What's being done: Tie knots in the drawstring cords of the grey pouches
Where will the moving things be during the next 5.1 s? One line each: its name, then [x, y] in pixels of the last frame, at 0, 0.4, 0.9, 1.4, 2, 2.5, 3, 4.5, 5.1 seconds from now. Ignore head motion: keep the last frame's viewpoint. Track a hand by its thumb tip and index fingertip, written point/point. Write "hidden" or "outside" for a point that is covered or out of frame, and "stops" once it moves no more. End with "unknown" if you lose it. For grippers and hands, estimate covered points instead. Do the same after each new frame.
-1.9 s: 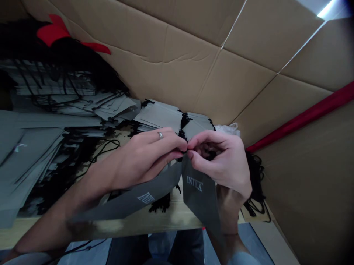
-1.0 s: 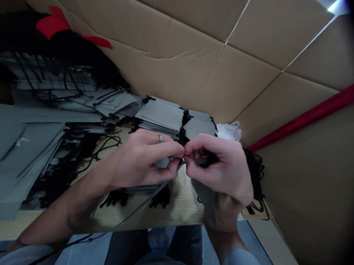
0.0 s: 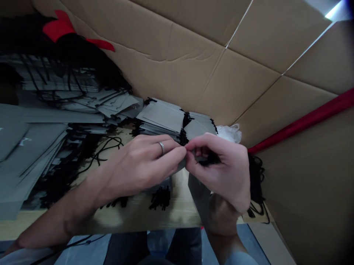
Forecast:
grey INTEX drawstring pouch: [155, 185] [153, 183] [141, 186] [144, 185] [167, 187] [164, 178] [154, 177] [139, 201] [152, 182]
grey INTEX drawstring pouch: [199, 194] [201, 194] [195, 191] [194, 186] [193, 183] [204, 180] [207, 187] [196, 189] [207, 188]
left hand: [178, 155]/[177, 163] [177, 153]/[179, 163] [170, 154]/[177, 159] [171, 155]/[172, 160] [195, 155]/[183, 154] [186, 144]/[182, 149] [178, 149]/[183, 151] [191, 147]/[182, 153] [182, 146]/[187, 147]
right hand: [191, 152]/[186, 155] [189, 151]/[186, 155] [184, 156]/[183, 156] [181, 152]/[182, 150] [190, 143]/[190, 145] [190, 139]/[186, 143] [190, 145]/[186, 148] [191, 144]/[192, 146] [190, 144]/[191, 135]

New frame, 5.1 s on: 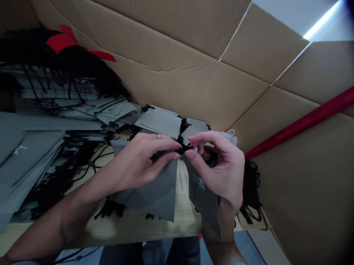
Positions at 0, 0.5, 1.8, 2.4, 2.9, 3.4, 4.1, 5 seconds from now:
grey INTEX drawstring pouch: [150, 190] [158, 177] [167, 177] [181, 183] [185, 192] [182, 198] [165, 190] [143, 201]
grey INTEX drawstring pouch: [204, 194] [203, 195] [207, 200] [213, 205] [211, 211] [204, 206] [195, 199] [198, 189]
left hand: [180, 153]/[184, 154] [178, 149]/[182, 147] [180, 149]/[185, 147] [179, 153]/[183, 152] [176, 155]/[182, 158] [175, 159]/[177, 160] [183, 160]/[181, 166] [179, 156]/[179, 157]
right hand: [187, 151]/[188, 143] [182, 154]/[189, 145] [189, 149]/[192, 150] [186, 153]/[188, 150] [184, 156]/[181, 154] [185, 160]/[182, 157] [183, 160]/[178, 158] [179, 160]/[182, 154]

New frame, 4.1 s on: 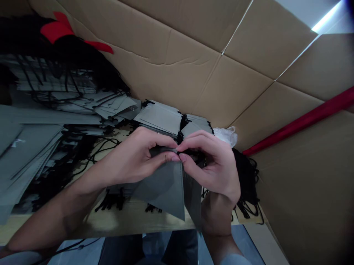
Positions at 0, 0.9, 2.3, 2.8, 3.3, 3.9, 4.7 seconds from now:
grey INTEX drawstring pouch: [163, 184] [141, 195] [142, 190] [143, 188] [154, 186] [162, 181] [135, 208]
grey INTEX drawstring pouch: [193, 193] [197, 184] [195, 191] [186, 186] [198, 191] [193, 191] [194, 183]
left hand: [182, 155]/[180, 161] [178, 150]/[178, 152] [183, 151]/[186, 149] [179, 143]/[178, 145] [186, 148]/[176, 153] [170, 145]/[177, 154] [178, 148]/[171, 162]
right hand: [182, 155]/[177, 153] [178, 155]/[181, 149] [184, 146]/[192, 148] [206, 152]/[217, 145] [174, 154]/[177, 141] [175, 154]/[175, 151] [181, 156]/[189, 145]

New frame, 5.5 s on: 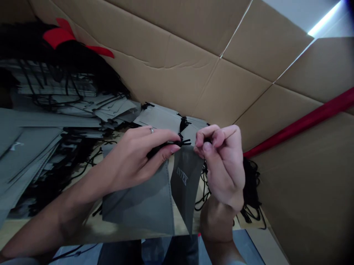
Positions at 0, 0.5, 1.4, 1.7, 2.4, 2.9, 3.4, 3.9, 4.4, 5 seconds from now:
grey INTEX drawstring pouch: [141, 195] [155, 198] [158, 199] [155, 201] [127, 199] [129, 197] [129, 198] [130, 199] [147, 189] [152, 196]
grey INTEX drawstring pouch: [186, 180] [181, 173] [176, 173] [181, 175] [175, 185] [166, 183] [170, 184] [171, 184] [179, 191] [181, 196]
left hand: [176, 147]/[178, 146] [185, 151]/[184, 151] [182, 148]/[178, 159] [179, 140]/[174, 148] [179, 142]/[173, 144] [178, 142]/[175, 142] [180, 144]/[176, 144] [178, 144]/[176, 144] [178, 150]/[175, 140] [175, 151]/[164, 168]
right hand: [203, 146]/[211, 149] [176, 163]/[181, 141] [175, 160]/[178, 130] [179, 146]/[182, 142] [184, 152]/[188, 146] [186, 149]/[189, 147] [186, 147]/[190, 145] [185, 147]/[190, 145] [171, 157]/[177, 149] [173, 159]/[180, 153]

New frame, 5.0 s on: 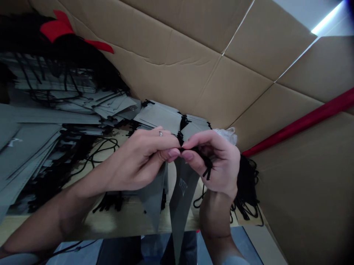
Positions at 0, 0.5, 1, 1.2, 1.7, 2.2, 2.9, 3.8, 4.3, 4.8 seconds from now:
grey INTEX drawstring pouch: [153, 193] [146, 204] [156, 182] [152, 190] [160, 179] [158, 184] [155, 191] [130, 196] [141, 187] [146, 186]
grey INTEX drawstring pouch: [183, 193] [189, 206] [191, 200] [193, 202] [191, 194] [183, 192] [183, 187] [191, 195] [199, 190] [183, 181]
left hand: [176, 149]/[165, 166] [175, 157]/[162, 175] [167, 151]/[168, 167] [168, 159]/[164, 176] [171, 150]/[173, 165] [169, 151]/[169, 166] [173, 152]/[168, 171] [175, 142]/[169, 153] [175, 137]/[170, 149] [175, 137]/[172, 152]
right hand: [174, 157]/[182, 151] [180, 158]/[184, 152] [174, 158]/[188, 152] [180, 161]/[187, 154] [176, 157]/[190, 146] [193, 145]/[196, 149] [174, 164]/[185, 156] [207, 146]/[214, 146] [192, 146]/[209, 149] [187, 147]/[206, 146]

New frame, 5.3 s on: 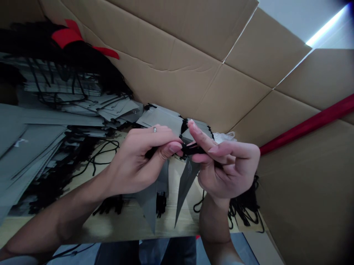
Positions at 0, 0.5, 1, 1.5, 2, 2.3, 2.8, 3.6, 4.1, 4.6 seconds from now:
grey INTEX drawstring pouch: [148, 195] [148, 196] [148, 196] [147, 195] [144, 192] [143, 184] [143, 177] [143, 177] [150, 146] [146, 166]
grey INTEX drawstring pouch: [186, 184] [187, 184] [187, 184] [187, 184] [186, 185] [194, 192] [190, 192] [188, 193] [192, 195] [195, 191]
left hand: [181, 144]/[176, 160] [181, 144]/[178, 159] [180, 145]/[178, 160] [181, 145]/[176, 160] [178, 144]/[183, 154] [175, 144]/[179, 153] [172, 148]/[173, 157] [171, 146]/[172, 156] [177, 151]/[154, 169] unknown
right hand: [190, 152]/[213, 155] [192, 153]/[212, 154] [192, 153]/[213, 155] [192, 154]/[212, 155] [191, 152]/[217, 152] [190, 152]/[215, 155] [182, 159]/[199, 158] [180, 159]/[199, 159] [182, 156]/[199, 151] [186, 145]/[183, 145]

